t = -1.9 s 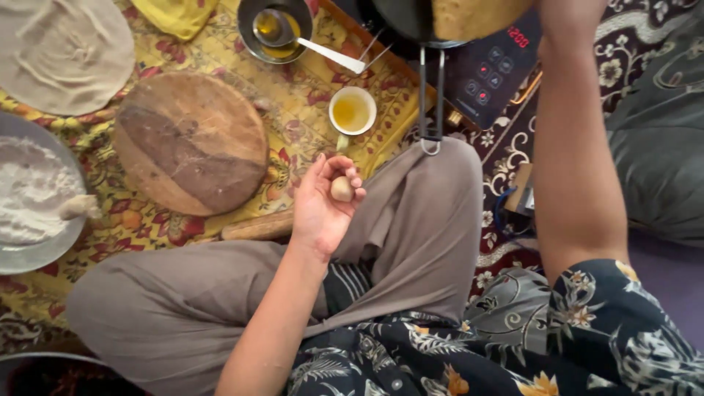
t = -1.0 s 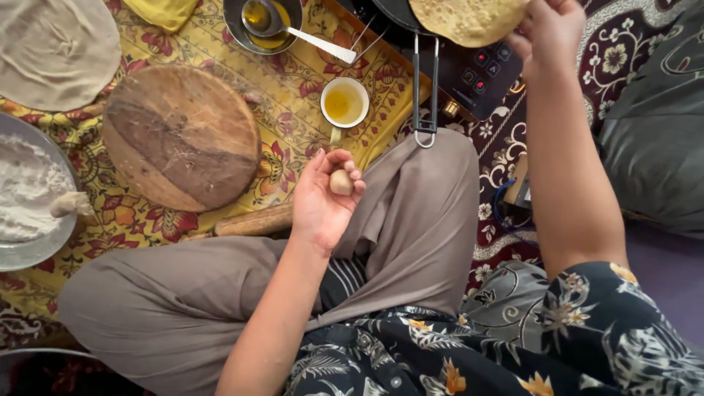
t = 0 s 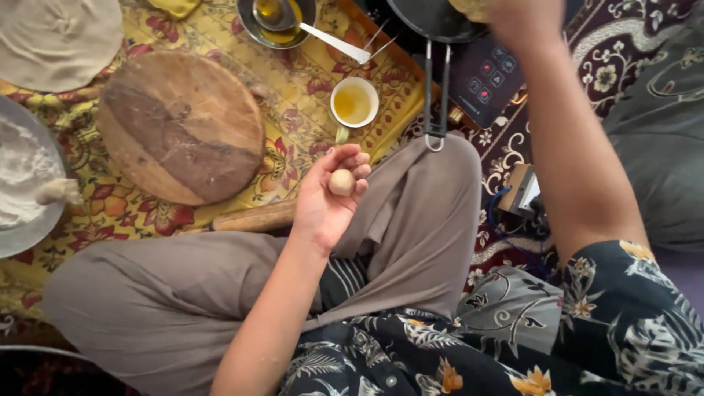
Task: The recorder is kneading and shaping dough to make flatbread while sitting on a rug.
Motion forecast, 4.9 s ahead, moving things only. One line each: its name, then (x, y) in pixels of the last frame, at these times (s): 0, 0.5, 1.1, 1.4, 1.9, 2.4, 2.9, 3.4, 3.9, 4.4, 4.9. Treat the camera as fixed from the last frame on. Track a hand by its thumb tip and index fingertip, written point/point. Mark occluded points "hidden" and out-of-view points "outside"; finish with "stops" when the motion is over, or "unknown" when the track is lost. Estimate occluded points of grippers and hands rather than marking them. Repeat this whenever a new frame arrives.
browned flatbread: (460, 20) (446, 17) (404, 66) stops
left hand: (329, 153)/(352, 149) (334, 154)/(355, 141) (236, 172)/(273, 139) (226, 181)/(260, 153) (234, 184)/(275, 155) (259, 208)/(282, 175) (275, 199)/(308, 171) (255, 190)/(290, 158) (266, 191)/(304, 167) (280, 199)/(302, 171) (267, 200)/(298, 170)

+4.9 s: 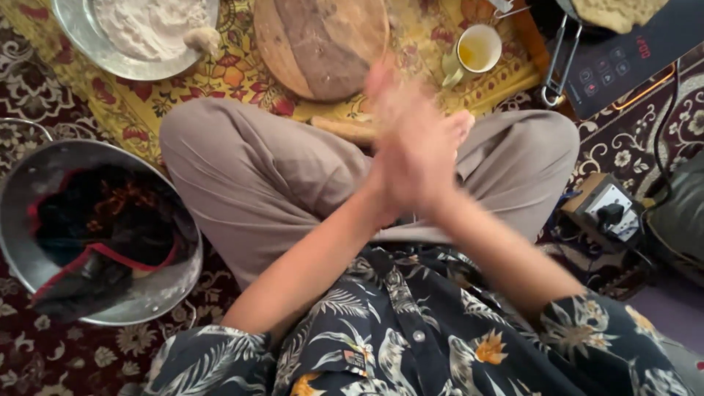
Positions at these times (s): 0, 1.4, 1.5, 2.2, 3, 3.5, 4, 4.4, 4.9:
small dough ball: hidden hidden (407, 146) hidden hidden (366, 105) (321, 109) (318, 71) (314, 25)
left hand: (394, 111)/(424, 102) (370, 96)/(406, 77) (370, 87)/(421, 79) (358, 86)/(401, 62) (346, 63)/(420, 51) (315, 59)/(362, 22) (341, 91)/(326, 27) (244, 28)/outside (199, 25)/(207, 4)
right hand: (383, 159)/(379, 112) (407, 159)/(411, 69) (416, 113)/(432, 31) (385, 126)/(399, 64) (362, 186)/(368, 114) (410, 87)/(396, 59) (328, 99)/(301, 108) outside (283, 13)/outside

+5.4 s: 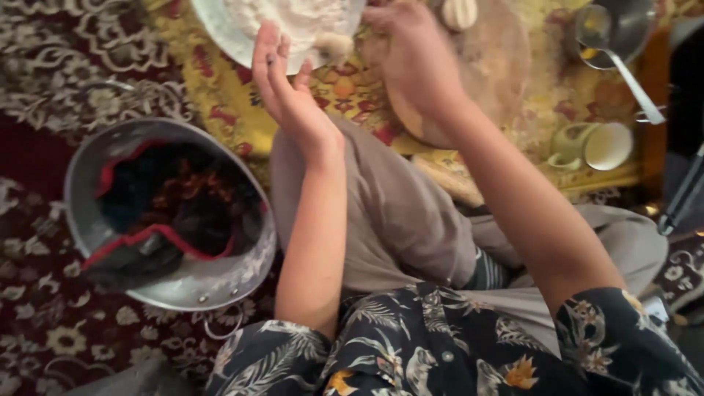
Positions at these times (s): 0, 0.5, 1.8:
left hand: (274, 56)/(272, 24) (287, 60)/(286, 35) (578, 184)/(576, 149)
right hand: (384, 42)/(380, 13) (347, 57)/(348, 26) (568, 218)/(556, 174)

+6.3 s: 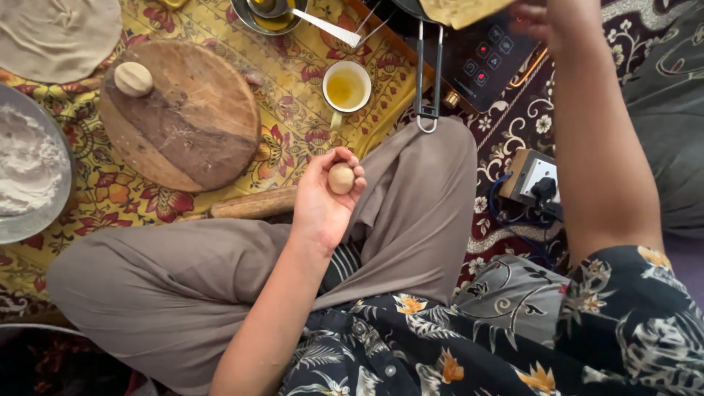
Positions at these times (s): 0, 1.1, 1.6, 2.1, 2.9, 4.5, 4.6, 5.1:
browned flatbread: (464, 10) (448, 28) stops
left hand: (330, 154)/(344, 158) (287, 171)/(329, 141) (261, 183)/(291, 145) (269, 210)/(299, 177) (193, 229)/(227, 168) (258, 211)/(280, 177) (242, 213)/(274, 174) (253, 212)/(278, 176)
right hand: outside (325, 202)/(310, 175) (295, 221)/(278, 188) (279, 248)/(257, 210) (267, 278)/(240, 255) (269, 255)/(248, 215) (270, 283)/(240, 242) (258, 257)/(239, 218)

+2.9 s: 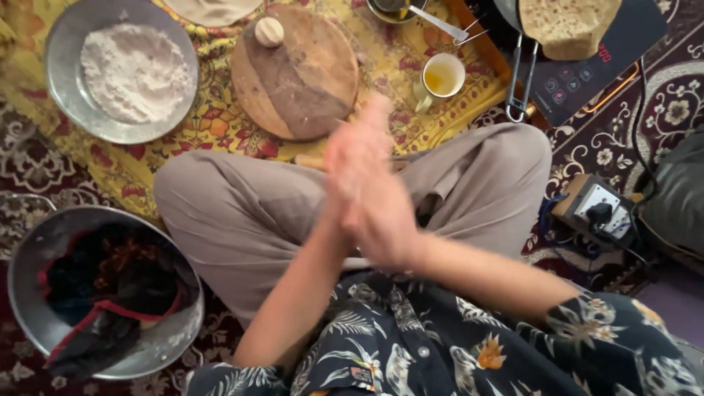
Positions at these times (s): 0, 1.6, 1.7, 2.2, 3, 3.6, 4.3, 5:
left hand: (321, 118)/(355, 82) (357, 138)/(379, 118) (348, 130)/(381, 109) (351, 139)/(376, 118) (357, 127)/(391, 104) (360, 122)/(401, 101) (338, 101)/(405, 80) (399, 125)/(393, 66)
right hand: (355, 192)/(341, 161) (367, 168)/(362, 127) (364, 190)/(349, 147) (363, 163)/(358, 123) (399, 165)/(390, 80) (409, 116)/(412, 72) (368, 232)/(365, 154) (405, 141)/(371, 129)

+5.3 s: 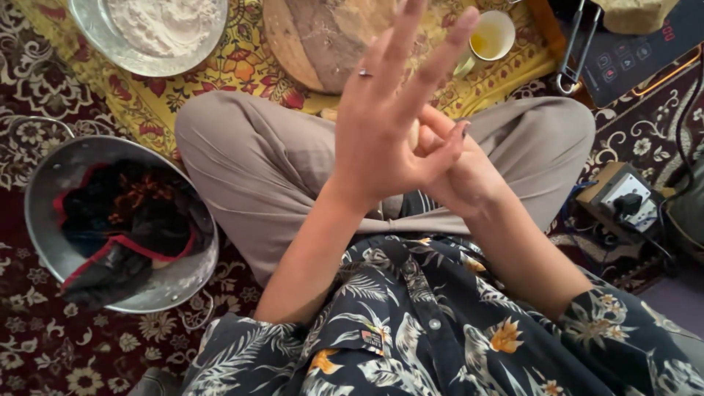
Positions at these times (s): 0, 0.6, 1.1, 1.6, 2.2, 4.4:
small dough ball: (414, 134) (382, 112) (385, 109) (354, 60) (322, 7) (322, 7)
left hand: (455, 133)/(451, 42) (297, 42)/(395, 7) (340, 44)/(401, 13) (405, 87)/(373, 5) outside outside
right hand: (446, 125)/(396, 102) (388, 156)/(396, 118) (411, 140)/(399, 80) (385, 95)/(350, 96) (335, 8)/outside unknown

